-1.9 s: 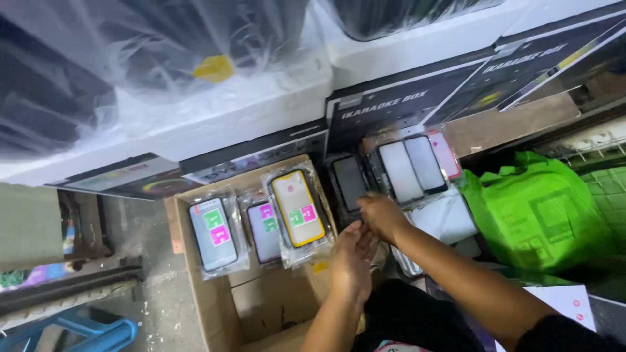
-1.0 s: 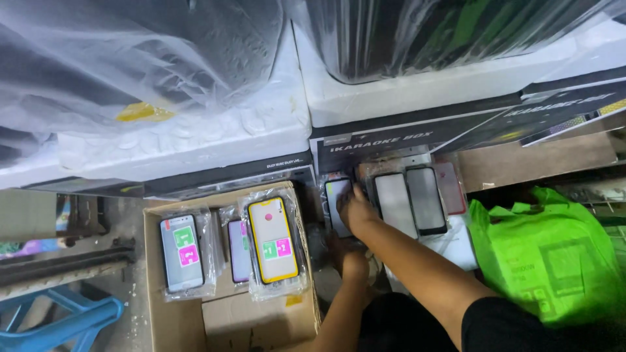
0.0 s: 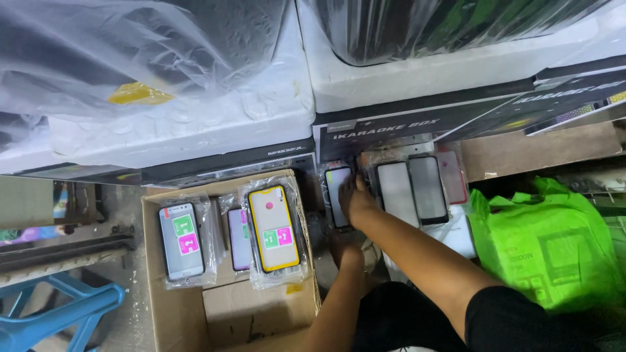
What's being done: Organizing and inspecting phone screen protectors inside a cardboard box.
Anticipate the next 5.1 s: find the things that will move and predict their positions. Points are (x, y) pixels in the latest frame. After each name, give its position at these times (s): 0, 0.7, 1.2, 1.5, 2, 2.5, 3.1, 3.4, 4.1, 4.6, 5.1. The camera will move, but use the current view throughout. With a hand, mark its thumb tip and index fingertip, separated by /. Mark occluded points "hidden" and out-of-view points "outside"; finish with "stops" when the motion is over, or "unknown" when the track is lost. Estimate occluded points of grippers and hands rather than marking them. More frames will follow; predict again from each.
white screen protector with yellow tab: (339, 197) (337, 196) (336, 193) (335, 187) (338, 189) (340, 186) (344, 189) (332, 220) (192, 283) (114, 291) (120, 280)
wrapped black phone case with white front and stickers: (182, 242) (182, 242) (182, 242) (182, 242) (182, 242) (182, 242) (182, 242) (182, 242) (182, 242) (182, 242) (182, 196)
left hand: (330, 228)/(337, 223) (344, 232)/(340, 223) (331, 225)/(335, 222) (329, 222)/(335, 218) (326, 205)/(334, 204) (334, 203)/(331, 198) (346, 211)/(343, 208) (340, 239)/(336, 229) (257, 275)/(245, 260) (178, 287)/(169, 278) (179, 280)/(169, 270)
right hand: (353, 211)/(344, 182) (349, 205)/(343, 182) (341, 214)/(341, 199) (339, 216)/(341, 209) (346, 215)/(346, 210) (352, 207)/(351, 204) (371, 207)/(374, 193) (369, 240)/(369, 217) (277, 271)/(279, 247) (222, 253)/(224, 235) (215, 236)/(224, 227)

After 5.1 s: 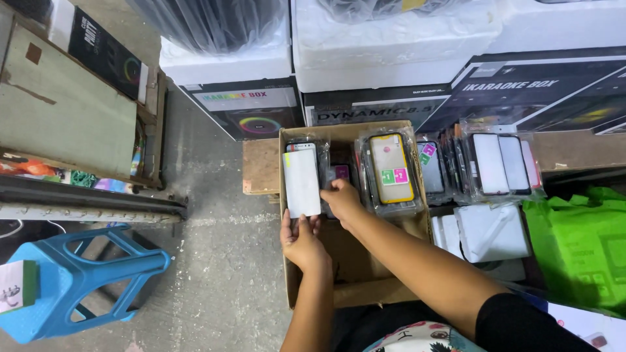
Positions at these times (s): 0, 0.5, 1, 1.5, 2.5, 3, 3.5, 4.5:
white screen protector with yellow tab: (302, 184) (301, 185) (306, 215) (321, 251) (317, 226) (310, 210) (299, 183) (302, 182)
wrapped black phone case with white front and stickers: (303, 148) (317, 168) (313, 165) (316, 170) (315, 178) (316, 175) (316, 172) (325, 173)
left hand: (303, 217)/(288, 210) (301, 218)/(287, 211) (308, 255)/(292, 247) (317, 291)/(303, 282) (317, 261)/(304, 257) (311, 235)/(310, 233) (303, 213)/(304, 212) (303, 207)/(307, 206)
right hand: (321, 191)/(327, 186) (330, 187)/(332, 185) (333, 179)/(331, 177) (335, 179)/(332, 176) (328, 180)/(326, 183) (330, 176)/(328, 182) (331, 183)/(329, 182) (339, 189)/(341, 174)

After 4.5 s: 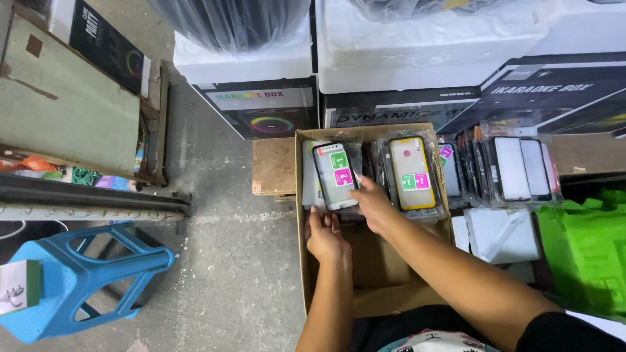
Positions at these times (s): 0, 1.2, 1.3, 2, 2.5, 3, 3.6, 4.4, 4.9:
white screen protector with yellow tab: (310, 184) (313, 181) (312, 181) (322, 173) stops
wrapped black phone case with white front and stickers: (335, 176) (337, 174) (338, 174) (358, 199) (350, 206) (350, 206) (352, 197) stops
left hand: (313, 211)/(316, 209) (319, 209)/(320, 205) (318, 208)/(319, 204) (341, 222)/(340, 218) (334, 228)/(333, 223) (336, 227)/(331, 223) (339, 222)/(336, 218) (367, 230)/(369, 230) (478, 207)/(471, 204)
right hand: (349, 192)/(351, 176) (352, 190)/(347, 176) (353, 189)/(348, 175) (368, 220)/(381, 196) (357, 229)/(368, 205) (355, 227)/(372, 209) (355, 246)/(370, 224) (495, 207)/(472, 209) (471, 206)/(459, 212)

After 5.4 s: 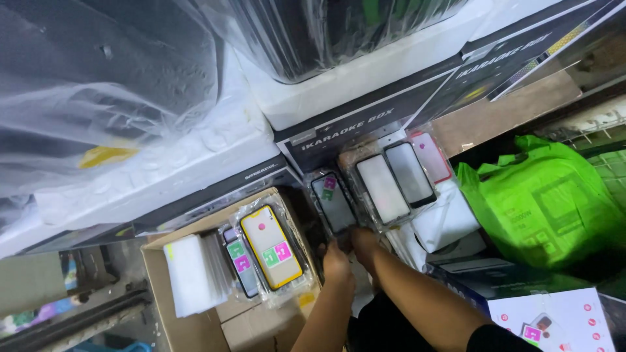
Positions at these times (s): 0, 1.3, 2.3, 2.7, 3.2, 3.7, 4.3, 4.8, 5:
wrapped black phone case with stickers: (334, 202) (339, 222) (344, 251) (339, 259) (250, 308) (227, 315) (237, 298) (243, 277) (242, 272)
left hand: (332, 240)/(329, 239) (337, 253)/(332, 251) (347, 281)/(340, 277) (336, 300)/(330, 293) (247, 349)/(239, 343) (227, 347)/(223, 340) (240, 320)/(237, 315) (246, 296)/(241, 291) (248, 290)/(242, 287)
right hand: (349, 230)/(344, 235) (359, 239)/(358, 241) (365, 276)/(364, 271) (361, 292)/(363, 290) (280, 342)/(282, 332) outside/(260, 328) (258, 332)/(262, 312) (260, 311)/(263, 300) (266, 313)/(268, 298)

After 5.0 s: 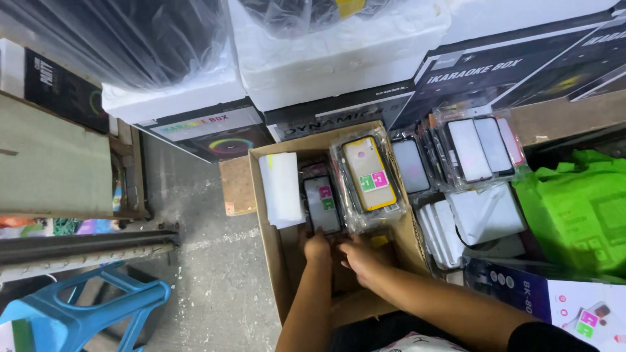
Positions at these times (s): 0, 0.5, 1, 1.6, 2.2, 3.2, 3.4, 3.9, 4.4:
wrapped black phone case with stickers: (322, 205) (322, 200) (317, 190) stops
plain white screen protector: (410, 165) (410, 165) (410, 165) (410, 165) (409, 154) (405, 155) (405, 156) (407, 155) (427, 148)
left hand: (320, 226)/(312, 223) (318, 230)/(312, 229) (313, 233)/(314, 231) (415, 219)/(414, 218) (415, 175)/(422, 179) (400, 177)/(406, 177) (396, 174)/(404, 176) (394, 179)/(396, 172) (422, 178)/(412, 172)
right hand: (341, 246)/(340, 235) (344, 241)/(344, 231) (347, 256)/(336, 248) (438, 185)/(430, 183) (416, 185)/(419, 182) (412, 182)/(412, 176) (416, 178)/(414, 176) (428, 164)/(426, 159) (446, 167)/(450, 151)

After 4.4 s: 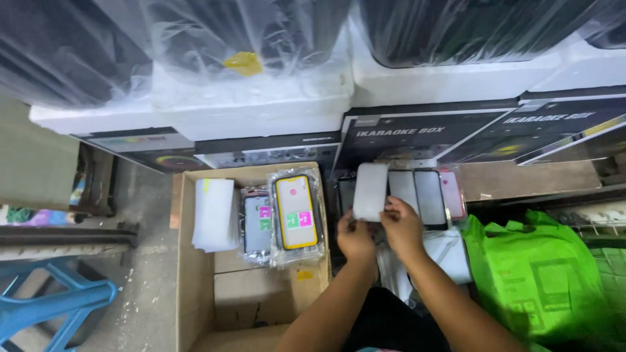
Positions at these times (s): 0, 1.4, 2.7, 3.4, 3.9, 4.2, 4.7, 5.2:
plain white screen protector: (370, 192) (216, 217) (199, 214) (210, 214) stops
wrapped black phone case with stickers: (346, 196) (346, 196) (346, 196) (346, 196) (346, 196) (354, 209) stops
left hand: (361, 220)/(354, 212) (218, 255)/(198, 242) (213, 258)/(192, 246) (316, 251)/(321, 243) (357, 225)/(363, 229) (348, 227)/(360, 237) (346, 234)/(345, 237) (347, 233)/(341, 237)
right hand: (381, 213)/(388, 198) (236, 238)/(243, 212) (217, 234)/(229, 212) (384, 237)/(377, 235) (376, 236)/(373, 239) (375, 238)/(372, 245) (364, 242)/(355, 242) (369, 243)/(364, 244)

